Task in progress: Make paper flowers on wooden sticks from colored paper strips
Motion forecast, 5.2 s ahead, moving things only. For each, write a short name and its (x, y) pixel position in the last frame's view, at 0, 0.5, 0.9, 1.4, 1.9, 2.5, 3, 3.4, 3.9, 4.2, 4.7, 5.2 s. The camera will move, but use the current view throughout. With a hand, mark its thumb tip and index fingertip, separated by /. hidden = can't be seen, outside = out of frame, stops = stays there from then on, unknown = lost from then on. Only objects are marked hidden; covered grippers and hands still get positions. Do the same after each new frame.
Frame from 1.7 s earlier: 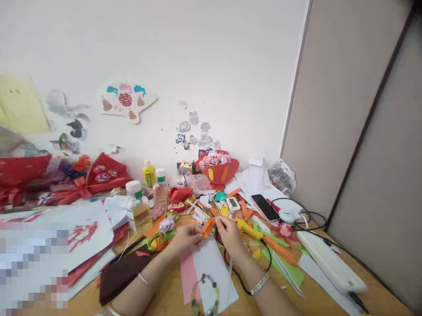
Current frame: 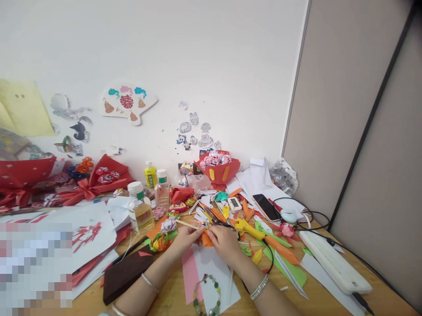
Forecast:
left hand: (206, 226)/(203, 237) (211, 232)/(207, 240) (209, 236)/(202, 242) (210, 236)/(204, 242) (209, 231)/(206, 236) stops

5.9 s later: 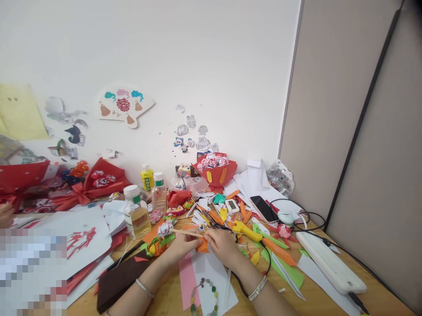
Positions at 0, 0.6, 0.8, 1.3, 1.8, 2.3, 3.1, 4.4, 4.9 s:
left hand: (203, 241)/(200, 244) (200, 243)/(198, 246) (202, 245)/(201, 245) (205, 235)/(204, 244) (206, 238)/(204, 246) (207, 233)/(206, 241) (207, 236)/(204, 243) stops

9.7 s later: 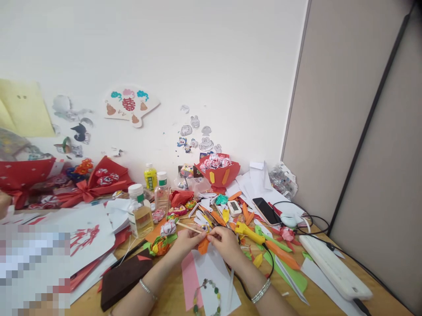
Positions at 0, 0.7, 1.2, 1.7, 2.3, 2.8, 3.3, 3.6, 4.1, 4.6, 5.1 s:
thin wooden stick: (194, 229) (193, 231) (194, 230) (193, 230) (191, 230) (194, 229) (193, 229) (195, 224) (196, 226) (198, 219) (211, 213)
orange paper strip: (203, 245) (203, 245) (205, 242) (206, 240) (207, 236) (208, 234) (208, 233) (206, 231) (207, 233) (208, 231) (211, 227)
left hand: (208, 233)/(204, 237) (209, 232)/(205, 238) (209, 235)/(206, 237) (208, 234)/(206, 234) (207, 234)/(204, 231) (209, 232)/(210, 236) (207, 232)/(205, 228) (209, 236)/(208, 232) (210, 235)/(207, 239) stops
right hand: (209, 237)/(207, 240) (209, 236)/(208, 243) (210, 234)/(207, 242) (209, 234)/(206, 243) (211, 233)/(207, 236) (211, 232)/(210, 237) (211, 233)/(208, 235) (211, 232)/(209, 235) (210, 234)/(208, 236) (214, 226)/(209, 235) (221, 219)/(219, 230)

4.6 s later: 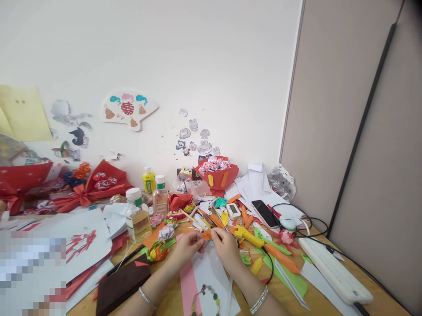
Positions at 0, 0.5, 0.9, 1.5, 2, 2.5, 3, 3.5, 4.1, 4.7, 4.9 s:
thin wooden stick: (196, 223) (210, 216) (220, 214) (215, 216) (208, 226) (211, 222) (206, 221) (209, 222) (208, 219) (204, 222) (210, 213)
orange paper strip: (206, 235) (210, 231) (212, 230) (210, 231) (209, 239) (207, 237) (204, 246) (205, 246) (201, 240) (209, 233) (217, 228)
left hand: (209, 239)/(204, 244) (210, 240)/(203, 244) (210, 241)/(203, 245) (209, 240)/(204, 244) (211, 241)/(207, 246) (210, 242)/(204, 247) (208, 238)/(206, 241) (207, 241)/(207, 249) (205, 233)/(200, 239) (212, 227)/(212, 227) (225, 216)/(221, 219)
right hand: (213, 230)/(208, 239) (220, 222)/(218, 234) (226, 219)/(225, 230) (212, 232)/(211, 228) (211, 238)/(209, 242) (213, 230)/(214, 234) (209, 233)/(210, 239) (210, 232)/(210, 234) (215, 227)/(209, 226) (219, 228)/(212, 223) (226, 221)/(219, 221)

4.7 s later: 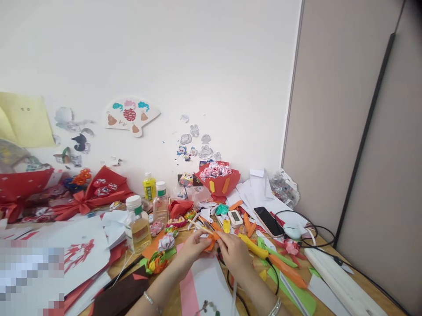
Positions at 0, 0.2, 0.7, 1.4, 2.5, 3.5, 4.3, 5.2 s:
thin wooden stick: (206, 230) (211, 221) (216, 228) (215, 230) (212, 233) stops
orange paper strip: (211, 242) (219, 237) (221, 242) (222, 253) (222, 254) (221, 256) (220, 253) (222, 251)
left hand: (214, 237)/(213, 235) (227, 225)/(223, 228) (228, 228)/(225, 239) (227, 234)/(226, 244) (226, 236)/(225, 242) (227, 237)/(228, 243) (227, 238)/(227, 243) (225, 238)/(221, 236)
right hand: (221, 237)/(213, 231) (228, 230)/(221, 229) (229, 234)/(222, 234) (230, 235)/(229, 244) (225, 241)/(227, 248) (226, 241)/(225, 244) stops

